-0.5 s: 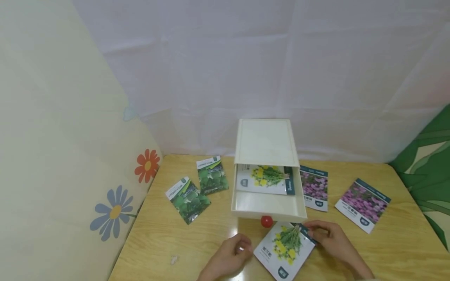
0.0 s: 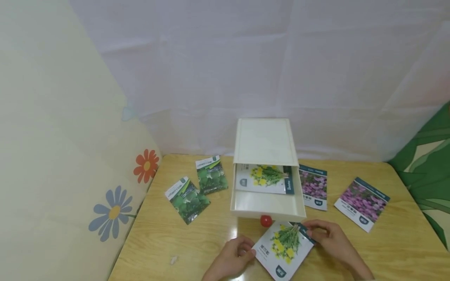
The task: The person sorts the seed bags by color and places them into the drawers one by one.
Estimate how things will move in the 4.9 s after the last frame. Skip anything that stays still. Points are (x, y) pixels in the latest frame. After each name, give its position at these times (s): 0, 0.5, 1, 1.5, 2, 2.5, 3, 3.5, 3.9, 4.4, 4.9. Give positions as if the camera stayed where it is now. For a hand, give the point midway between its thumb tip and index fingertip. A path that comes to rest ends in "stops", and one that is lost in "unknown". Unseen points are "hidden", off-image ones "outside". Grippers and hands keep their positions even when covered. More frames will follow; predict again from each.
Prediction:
yellow flower seed bag: (283, 251) (281, 251) (282, 251) (279, 252) (277, 252) (274, 251) (272, 254) stops
left hand: (259, 254) (256, 253) (255, 251) (251, 245) (249, 240) (247, 242) (244, 242) (242, 241) (241, 238) stops
right hand: (309, 231) (307, 233) (306, 232) (306, 239) (305, 244) (304, 248) (304, 253) (305, 254) (307, 256) (309, 259) unknown

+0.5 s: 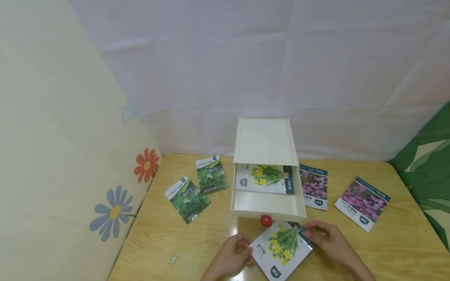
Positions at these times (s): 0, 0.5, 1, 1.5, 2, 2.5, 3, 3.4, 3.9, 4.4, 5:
yellow flower seed bag: (281, 251) (282, 251) (279, 251) (277, 252) (274, 251) (272, 253) (271, 254) (271, 254) (271, 255) (271, 254) (272, 249)
left hand: (256, 253) (255, 250) (251, 244) (249, 240) (247, 241) (244, 242) (242, 241) (241, 238) (241, 240) (240, 238) (240, 231)
right hand: (307, 232) (306, 232) (306, 239) (305, 244) (304, 248) (304, 252) (305, 254) (307, 255) (309, 259) unknown

